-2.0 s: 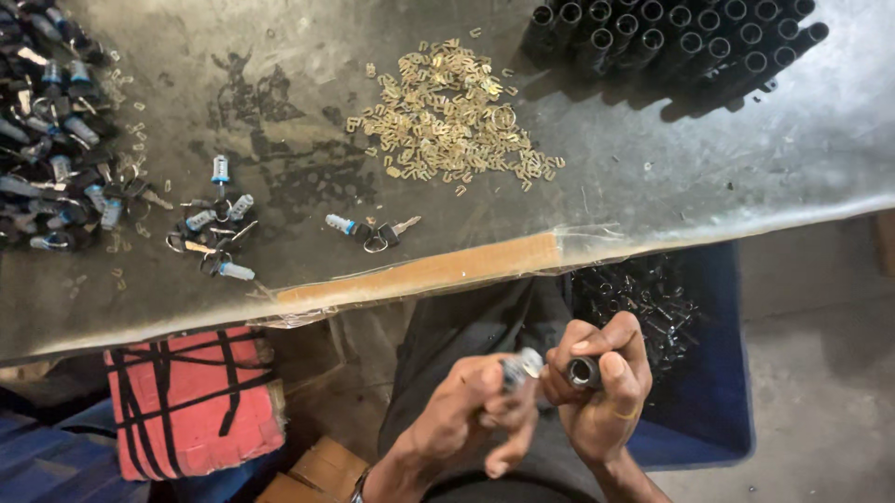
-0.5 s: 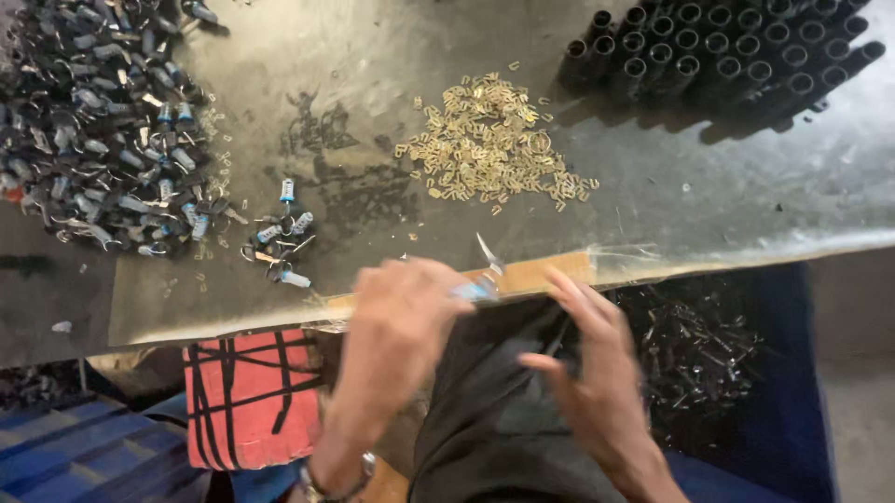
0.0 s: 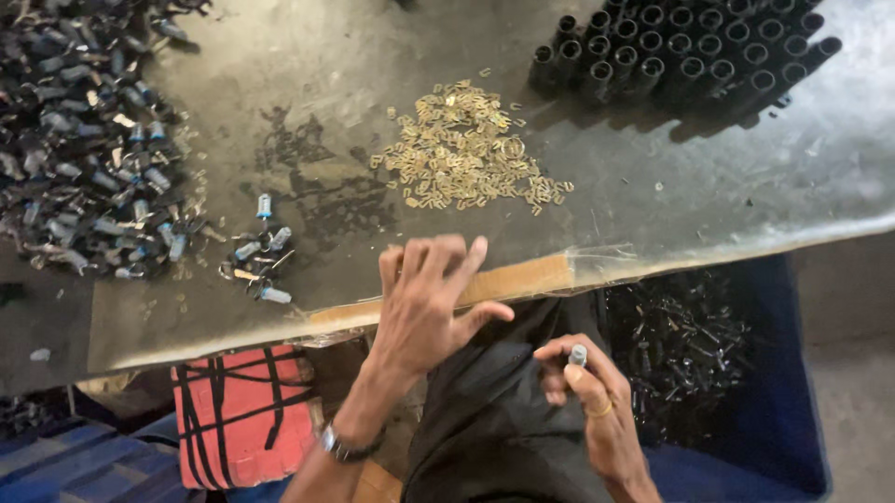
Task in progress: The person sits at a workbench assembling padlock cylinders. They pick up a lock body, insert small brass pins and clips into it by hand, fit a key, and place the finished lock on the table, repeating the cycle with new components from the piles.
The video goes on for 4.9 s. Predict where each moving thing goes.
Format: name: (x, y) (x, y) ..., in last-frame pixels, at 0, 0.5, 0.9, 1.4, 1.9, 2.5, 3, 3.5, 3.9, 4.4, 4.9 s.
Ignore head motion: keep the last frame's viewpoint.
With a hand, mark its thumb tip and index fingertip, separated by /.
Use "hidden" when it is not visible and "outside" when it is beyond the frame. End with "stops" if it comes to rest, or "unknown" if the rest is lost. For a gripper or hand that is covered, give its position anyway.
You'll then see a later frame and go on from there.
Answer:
grey lock cylinder with keys: (576, 359) (544, 348) (549, 358) (547, 358) (548, 357) (531, 381) (499, 375) (530, 352) (538, 379) (559, 377) (565, 398)
black tubular lock body: (786, 80) (786, 80) (786, 80) (786, 80) (786, 80) (786, 80) (782, 87) (716, 315) (600, 374) (593, 380) (602, 397)
small brass clip: hidden (513, 358) (530, 348) hidden hidden hidden hidden hidden hidden hidden hidden
left hand: (507, 315)/(477, 246) (509, 368)/(505, 358) (517, 358)/(514, 347) (525, 360)/(522, 350) (525, 359)/(523, 345) (526, 392)/(532, 373) (494, 372)/(500, 381) (508, 358)/(545, 328) (510, 365)/(514, 409) (543, 382)/(535, 406) (548, 415)/(525, 408)
right hand: (571, 366)/(542, 359) (542, 368)/(521, 348) (557, 375)/(531, 361) (549, 373)/(530, 351) (551, 372)/(533, 351) (585, 380)/(567, 353) (764, 94)/(804, 72) (749, 336)/(741, 303) (639, 366)/(614, 358) (622, 371)/(607, 368) (619, 381)/(611, 383)

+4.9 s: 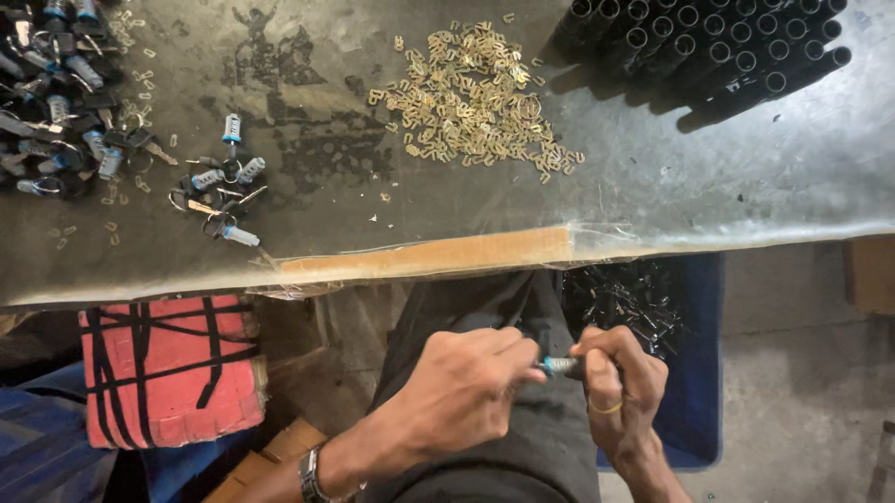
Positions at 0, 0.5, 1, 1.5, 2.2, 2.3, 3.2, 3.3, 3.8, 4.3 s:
grey lock cylinder with keys: (238, 235) (238, 235) (325, 246) (541, 323) (550, 318) (543, 315) (522, 337) (522, 337) (517, 336) (488, 341)
left hand: (533, 381)/(513, 374) (340, 258)/(362, 248) (332, 253)/(327, 237) (393, 182)/(430, 132) (469, 276)/(441, 207) (466, 279)/(433, 200) (503, 343)/(502, 327) (506, 343)/(508, 330) (507, 342)/(506, 327) (478, 340)/(483, 333)
right hand: (600, 353)/(589, 354) (658, 327)/(650, 333) (523, 340)/(540, 293) (524, 327)/(513, 334) (561, 320)/(525, 334) (556, 322)/(517, 325) (532, 356)/(527, 343) (534, 358)/(533, 344) (521, 356)/(531, 347) (605, 291)/(611, 264)

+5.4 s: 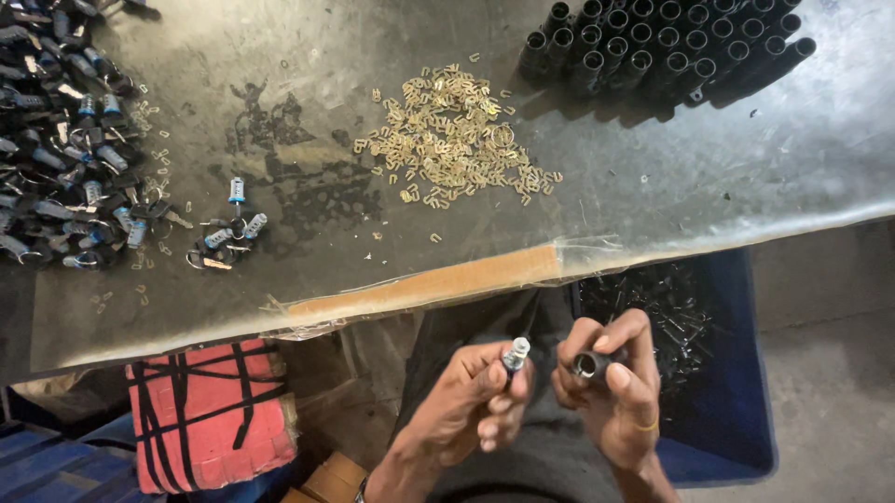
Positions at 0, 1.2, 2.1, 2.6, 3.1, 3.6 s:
grey lock cylinder with keys: (516, 356) (557, 389) hidden hidden hidden hidden
black tubular lock body: (589, 367) (579, 388) hidden hidden hidden hidden
grey lock cylinder with keys: (236, 191) (236, 191) (237, 190) (492, 306) (529, 327) (527, 336)
small brass clip: (435, 238) (435, 238) (435, 238) (435, 238) (464, 283) (494, 329)
left hand: (496, 362)/(520, 389) (557, 404)/(538, 401) (238, 193)/(209, 183) (479, 324)/(458, 277) (457, 311)/(451, 281) (484, 337)/(491, 317)
right hand: (627, 366)/(609, 345) (591, 355)/(585, 366) (610, 329)/(621, 310) (480, 320)/(482, 305) (534, 335)/(505, 329) (542, 338)/(509, 339)

